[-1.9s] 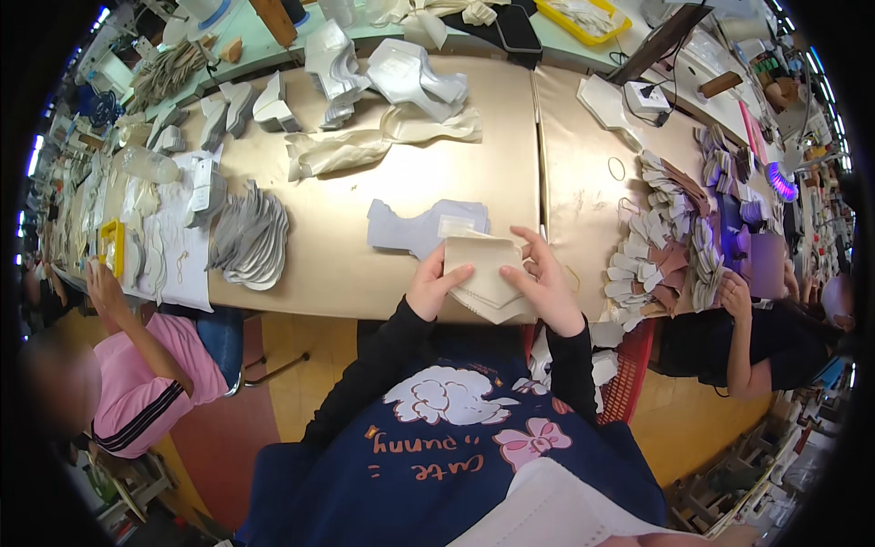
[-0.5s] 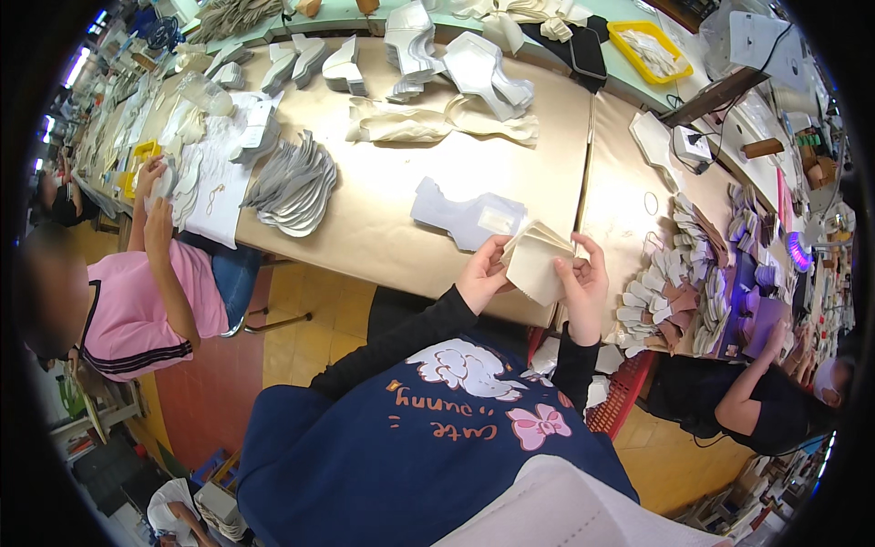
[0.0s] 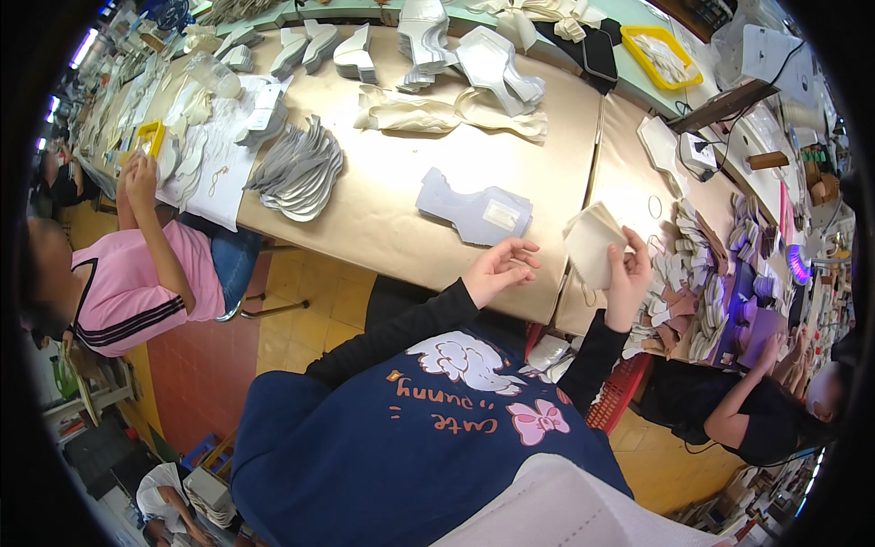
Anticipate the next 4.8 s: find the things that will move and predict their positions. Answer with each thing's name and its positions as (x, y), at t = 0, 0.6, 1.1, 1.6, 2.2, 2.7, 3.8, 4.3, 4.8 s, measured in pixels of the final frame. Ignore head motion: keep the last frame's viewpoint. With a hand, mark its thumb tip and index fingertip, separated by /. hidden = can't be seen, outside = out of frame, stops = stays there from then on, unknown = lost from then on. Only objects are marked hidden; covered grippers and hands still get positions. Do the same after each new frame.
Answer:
flat stack of cream backing sheets: (593, 243) (600, 237) (600, 237) (600, 237) (600, 237) (600, 237) (594, 228) (625, 230) (515, 203)
stack of blue-gray fabric pieces: (473, 211) (474, 212) (472, 213) (471, 232) (479, 237) (496, 237) (477, 236) stops
curled bunch of cream backing sheets: (502, 116) (502, 116) (502, 116) (502, 116) (502, 116) (502, 116) (501, 121) (515, 165) (533, 206)
left hand: (526, 271)/(534, 249) (484, 221)/(482, 187) (487, 250)/(495, 191) (488, 269)/(490, 196) (490, 254)/(496, 227) (481, 257)/(511, 219) (476, 116)/(478, 111) (479, 141)/(487, 138) (474, 176)/(496, 173)
right hand: (609, 247)/(619, 230) (540, 252)/(551, 229) (500, 265)/(517, 231) (517, 261)/(536, 230) (494, 261)/(541, 234) (517, 264)/(537, 235) (597, 244)/(623, 230) (625, 253)/(643, 238) (537, 216)/(545, 183)

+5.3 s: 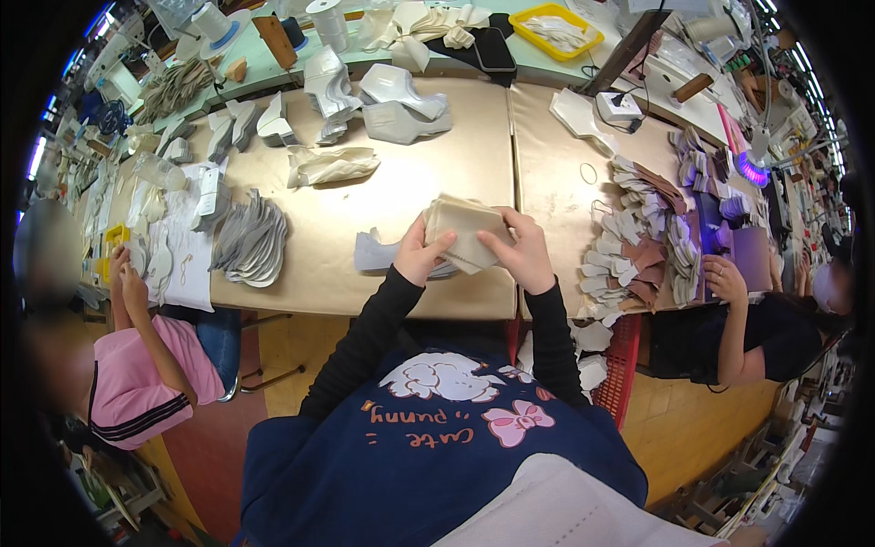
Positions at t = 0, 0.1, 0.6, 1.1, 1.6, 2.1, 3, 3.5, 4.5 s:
flat stack of cream backing sheets: (466, 232) (483, 221) (542, 208) stops
curled bunch of cream backing sheets: (463, 235) (480, 224) (543, 211) hidden hidden hidden hidden hidden hidden
bunch of cream adhesive sheets: hidden hidden hidden hidden (441, 18) (455, 27) (458, 19) stops
left hand: (450, 229)/(445, 206) (446, 232)/(442, 207) (426, 282)/(422, 236) (429, 253)/(416, 210) (434, 256)/(426, 223) (431, 259)/(424, 233) (412, 265)/(411, 240) (410, 260)/(409, 239) (418, 268)/(407, 239)
right hand: (486, 229)/(491, 210) (504, 224)/(509, 210) (556, 215)/(575, 195) (517, 199)/(519, 181) (447, 49)/(446, 40) (455, 37)/(472, 32) (468, 35)/(472, 41) (507, 21)/(507, 20) (460, 31)/(482, 9)

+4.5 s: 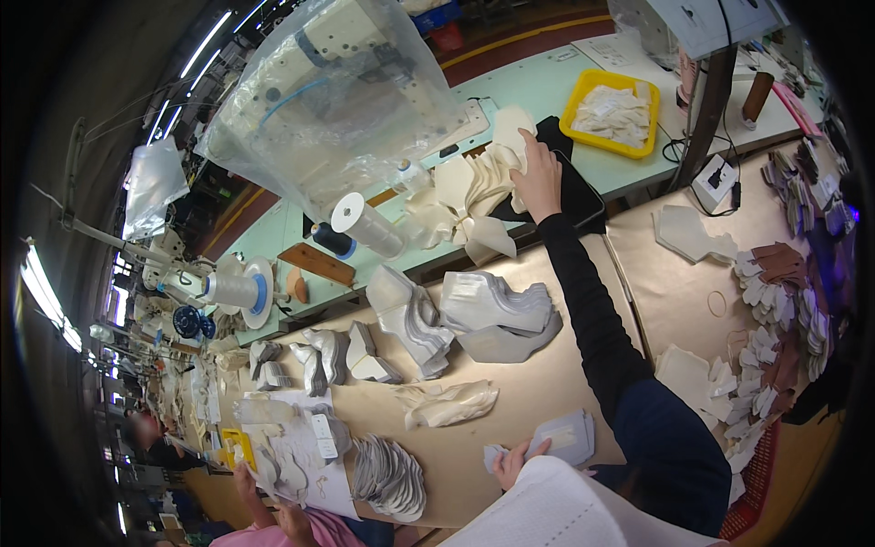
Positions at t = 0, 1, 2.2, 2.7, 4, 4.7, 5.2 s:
bunch of cream adhesive sheets: (509, 153) (506, 170) (522, 146) (501, 176) (467, 283) (523, 480) (529, 491)
left hand: (562, 462)/(545, 441) (560, 462)/(544, 442) (561, 463)/(545, 442) (567, 462)/(547, 441) (562, 450)/(548, 428) (525, 473)/(526, 448) (534, 460)/(529, 447)
right hand: (515, 169)/(525, 131) (517, 168)/(532, 144) (537, 154)/(534, 147) (494, 183)/(499, 172) (508, 293)/(514, 308) (608, 476)/(597, 473) (622, 513)/(640, 500)

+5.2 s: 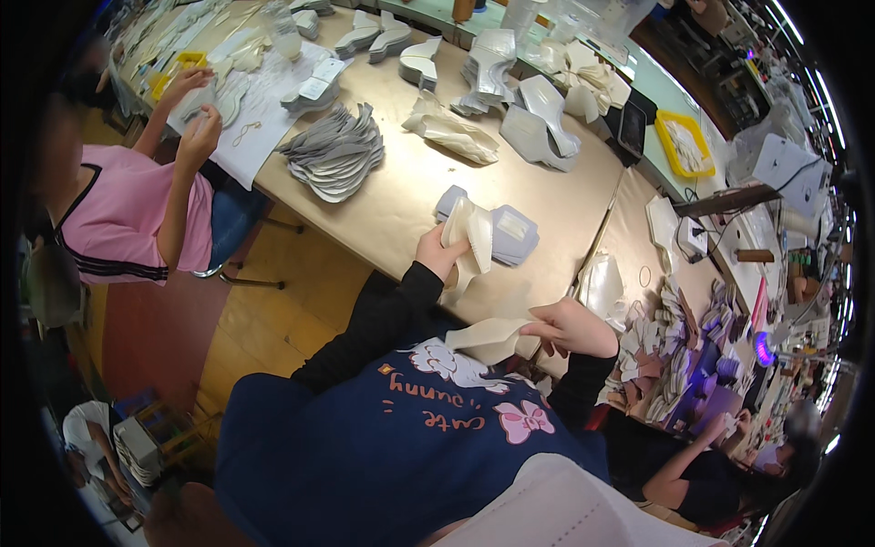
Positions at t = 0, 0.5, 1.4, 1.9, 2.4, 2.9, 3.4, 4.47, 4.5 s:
bunch of cream adhesive sheets: (470, 243) (484, 226) (456, 252) (480, 263) (499, 263) (507, 271) (587, 311) (592, 304) (592, 303)
left hand: (467, 238)/(466, 228) (470, 237)/(474, 227) (450, 224)/(466, 226) (465, 234)/(481, 234) (486, 265)/(495, 234) (491, 287)/(512, 258) (499, 251)/(521, 217) (516, 217)/(515, 184) (518, 218)/(516, 184)
right hand: (522, 330)/(536, 335) (527, 235)/(505, 263) (490, 279)/(483, 265) (500, 275)/(502, 263) (517, 272)/(521, 267) (521, 281)/(527, 261) (598, 316)/(604, 309) (603, 315)/(612, 306) (603, 313)/(612, 304)

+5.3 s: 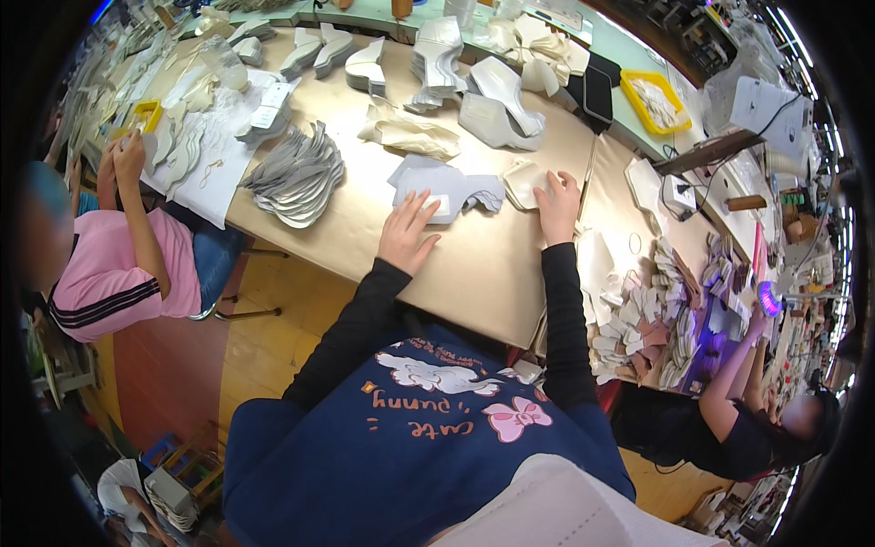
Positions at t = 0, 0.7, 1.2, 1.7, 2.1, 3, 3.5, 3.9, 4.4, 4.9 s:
left hand: (431, 234)/(433, 205) (448, 312)/(463, 294) (451, 308)/(460, 296) (496, 245)/(500, 239) (496, 202)/(500, 193) (516, 194)/(521, 185) (525, 178)/(517, 178) (527, 188)/(517, 185) stops
right hand: (539, 189)/(548, 174) (540, 191)/(545, 169) (507, 186)/(524, 185) (509, 188)/(523, 191) (513, 187)/(521, 188) (534, 182)/(528, 191) stops

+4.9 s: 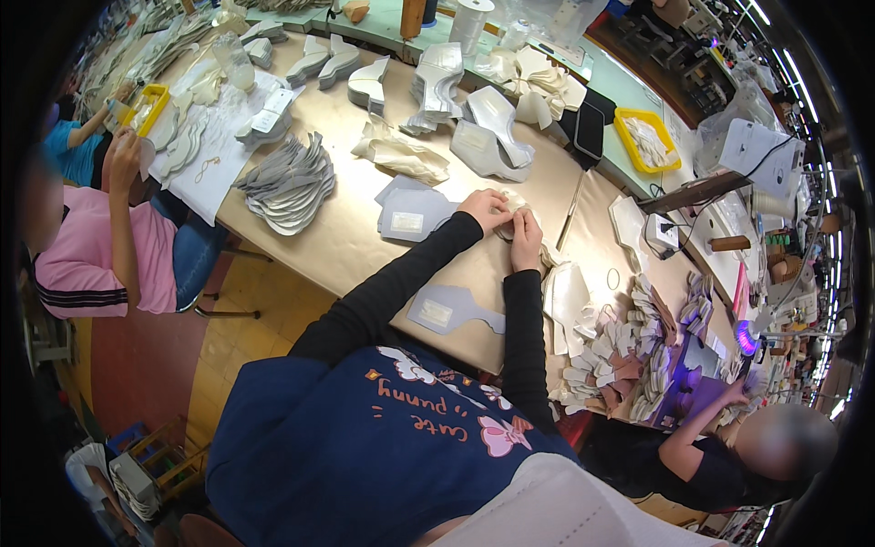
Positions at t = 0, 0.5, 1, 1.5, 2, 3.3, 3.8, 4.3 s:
thin white adhesive patch: hidden hidden (622, 330) (485, 295) (429, 323) (439, 313) stops
left hand: (509, 217)/(502, 214) (506, 212)/(501, 212) (492, 207)/(491, 204) (479, 298)/(489, 273) (420, 309)/(424, 287) (399, 298)/(406, 293) stops
right hand: (519, 212)/(512, 219) (517, 213)/(514, 221) (629, 345)/(622, 345) (487, 309)/(490, 296) (439, 331)/(438, 315) (444, 314)/(440, 301) stops

